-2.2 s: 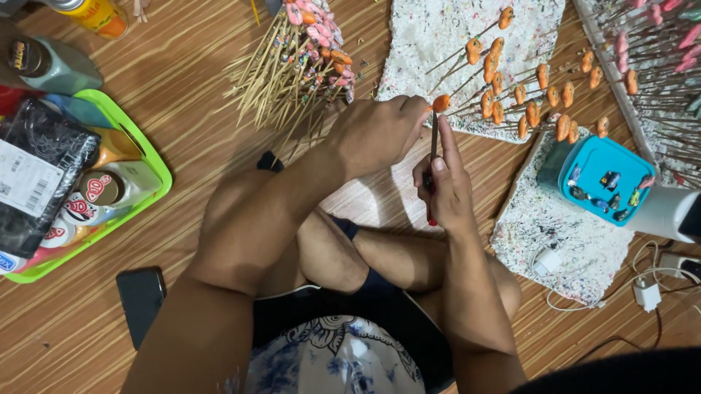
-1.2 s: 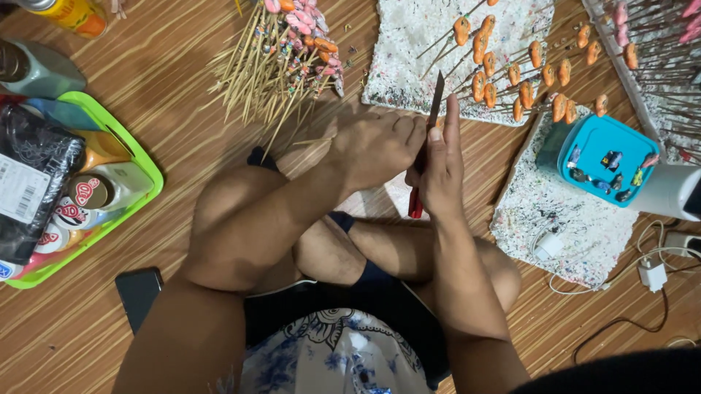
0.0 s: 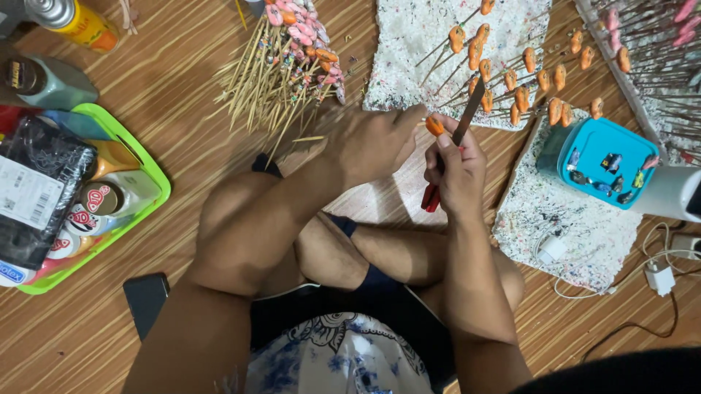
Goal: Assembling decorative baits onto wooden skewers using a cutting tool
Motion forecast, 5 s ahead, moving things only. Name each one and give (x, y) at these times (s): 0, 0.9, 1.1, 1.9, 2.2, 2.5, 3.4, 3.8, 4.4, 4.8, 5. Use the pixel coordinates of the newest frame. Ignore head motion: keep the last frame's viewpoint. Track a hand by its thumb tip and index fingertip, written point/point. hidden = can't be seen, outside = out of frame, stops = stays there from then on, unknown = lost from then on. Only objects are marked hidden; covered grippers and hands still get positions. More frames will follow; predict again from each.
red-handled knife: (455, 143) (464, 124) (464, 124) (477, 142) (482, 137) (484, 130) (452, 132) (449, 140) (414, 166) stops
skewer with orange bait: (435, 126) (360, 62) (334, 58) (322, 58) stops
skewer with orange bait: (474, 55) (474, 55) (474, 55) (474, 55) (474, 55) (474, 55) (409, 116) (422, 134) (408, 101) (407, 97) (407, 95)
left hand: (412, 133)/(420, 113) (325, 65)/(328, 64) (304, 79)/(304, 74) (309, 81)/(297, 69) (402, 97)/(400, 79) (412, 64)/(477, 34) (404, 132)/(398, 112) (412, 143)/(418, 128) (393, 121)/(392, 112) (391, 114)/(389, 108) (390, 112)/(386, 106)
right hand: (445, 135)/(441, 114) (440, 117)/(447, 96) (445, 113)/(450, 94) (453, 148)/(465, 115) (463, 142)/(477, 103) (465, 133)/(480, 98) (436, 130)/(434, 111) (434, 137)/(431, 122) (421, 161)/(423, 121) (417, 161)/(419, 120) (417, 158)/(417, 119)

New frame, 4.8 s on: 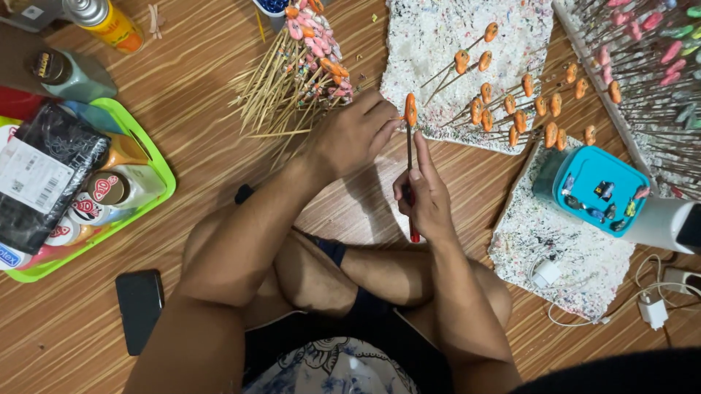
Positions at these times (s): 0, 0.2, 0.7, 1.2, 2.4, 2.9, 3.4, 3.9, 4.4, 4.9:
red-handled knife: (412, 176) (411, 176) (410, 175) (413, 173) (405, 165) (405, 166) (403, 168) (437, 157) stops
skewer with orange bait: (411, 109) (410, 108) (408, 108) (413, 118) (415, 127) (405, 111) (406, 113) (423, 145) stops
left hand: (395, 125)/(393, 119) (394, 123)/(390, 118) (391, 121)/(387, 118) (394, 129)/(391, 131) (386, 123)/(377, 130) (383, 122)/(370, 128) (385, 118)/(369, 125) (405, 148)/(415, 141) (409, 156)/(413, 146) (415, 158)/(414, 154)
right hand: (417, 172)/(420, 134) (416, 169)/(419, 133) (415, 170)/(418, 133) (422, 159)/(432, 122) (415, 152)/(430, 118) (415, 155)/(430, 120) (412, 158)/(425, 122) (435, 150)/(428, 132) (425, 155)/(426, 129) (425, 158)/(429, 127)

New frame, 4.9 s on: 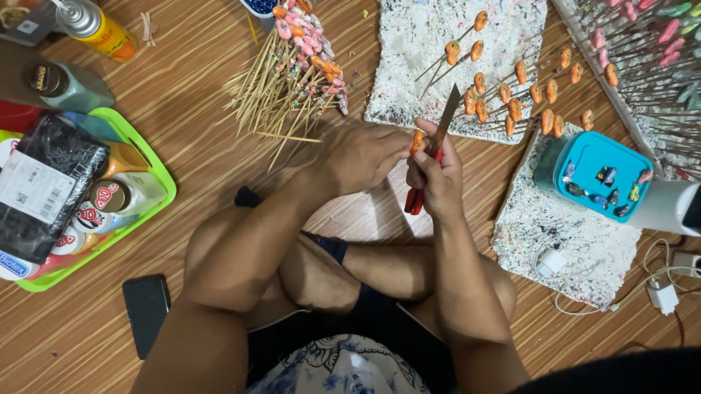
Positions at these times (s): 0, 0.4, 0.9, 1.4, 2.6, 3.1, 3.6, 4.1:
red-handled knife: (434, 149) (427, 150) (433, 152) (439, 152) (445, 155) (407, 167) (408, 166) (412, 159)
skewer with orange bait: (417, 141) (413, 146) (418, 136) (421, 140) (415, 123) (404, 105) (412, 112) (422, 139)
left hand: (408, 154)/(407, 150) (402, 151)/(406, 140) (411, 148)/(407, 143) (407, 147)/(412, 139) (398, 140)/(395, 136) (386, 123)/(380, 122) (385, 128)/(386, 125) (403, 160)/(396, 136)
right hand: (419, 153)/(423, 122) (426, 142)/(412, 135) (425, 144)/(418, 146) (427, 145)/(421, 145) (450, 141)/(433, 118) (412, 161)/(414, 123) (416, 155)/(422, 118) (421, 144)/(429, 110)

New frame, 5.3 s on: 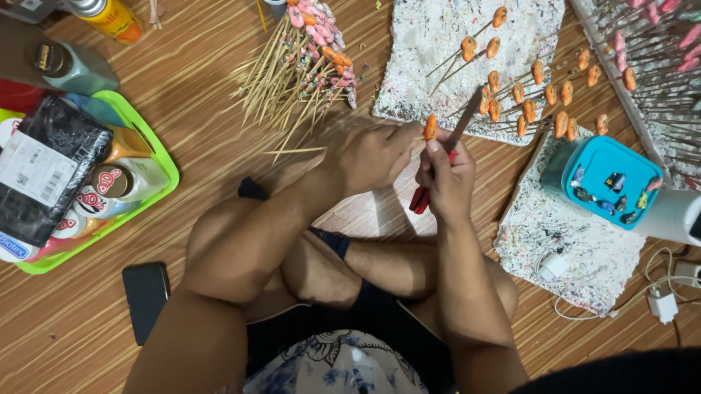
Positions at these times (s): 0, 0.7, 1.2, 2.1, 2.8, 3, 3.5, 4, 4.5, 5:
red-handled knife: (448, 151) (459, 149) (470, 145) (472, 135) (441, 140) (441, 146) (419, 170) (404, 170) stops
skewer with orange bait: (430, 128) (437, 126) (299, 17) (301, 24) stops
skewer with orange bait: (469, 48) (469, 48) (469, 48) (469, 48) (401, 127) (423, 125) (406, 117) (400, 104) (397, 106) (401, 115)
left hand: (409, 142)/(421, 124) (402, 142)/(401, 132) (290, 52)/(293, 61) (449, 73)/(462, 14) (386, 132)/(391, 117) (407, 150)/(407, 135) (391, 130)/(400, 119) (384, 120)/(386, 111) (381, 118)/(379, 114) (389, 129)/(383, 129)
right hand: (437, 142)/(434, 130) (444, 140)/(445, 130) (457, 135)/(457, 118) (452, 124)/(477, 91) (416, 137)/(433, 108) (419, 138)/(429, 118) (426, 159)/(427, 119) (409, 166)/(416, 124) (410, 165)/(416, 125) (413, 156)/(424, 115)

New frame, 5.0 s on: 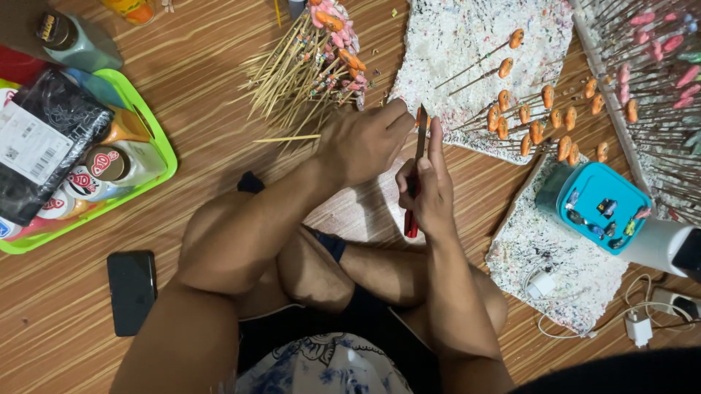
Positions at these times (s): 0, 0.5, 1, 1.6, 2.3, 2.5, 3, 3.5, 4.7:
red-handled knife: (417, 171) (422, 158) (417, 157) (406, 161) (408, 164) (409, 164) (411, 168) (425, 174) (446, 165)
skewer with orange bait: (419, 116) (424, 130) (424, 132) (416, 124) (413, 107) (411, 100) (410, 107) (418, 117) (435, 152)
left hand: (406, 129)/(399, 129) (410, 142)/(404, 140) (403, 132)/(392, 141) (392, 119)/(385, 127) (395, 121)/(382, 126) (394, 119)/(379, 126) (392, 119)/(378, 124) (403, 130)/(400, 122) (414, 166)/(417, 157)
right hand: (426, 158)/(439, 118) (431, 144)/(445, 104) (428, 144)/(442, 107) (416, 149)/(428, 112) (416, 152)/(428, 114) (417, 154)/(429, 116) (419, 161)/(429, 120) (432, 165)/(436, 123) (439, 157)/(432, 145)

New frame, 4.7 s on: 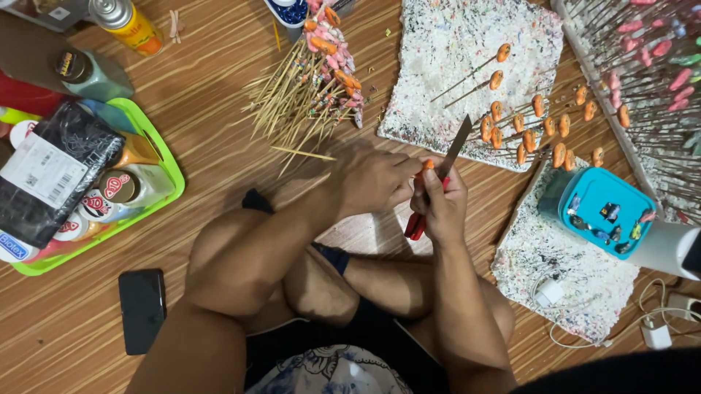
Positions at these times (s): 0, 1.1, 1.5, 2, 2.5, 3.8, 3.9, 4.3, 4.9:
red-handled knife: (440, 177) (442, 175) (440, 174) (443, 173) (446, 171) (456, 169) (458, 169) (458, 165) (452, 184)
skewer with orange bait: (428, 165) (433, 165) (430, 162) (425, 172) (428, 160) (438, 144) stops
left hand: (408, 180)/(411, 170) (412, 163)/(411, 160) (404, 160)/(398, 159) (425, 176)/(426, 161) (414, 171)/(420, 158) (427, 151)/(417, 156) (425, 146)/(416, 146) (422, 148)/(426, 144) (421, 152)/(430, 130)
right hand: (432, 170)/(426, 158) (427, 166)/(428, 158) (422, 165)/(425, 154) (441, 160)/(431, 153) (441, 162)/(432, 156) (440, 150)/(439, 152) (435, 154)/(449, 140) (435, 146)/(441, 142) (462, 177)/(456, 144)

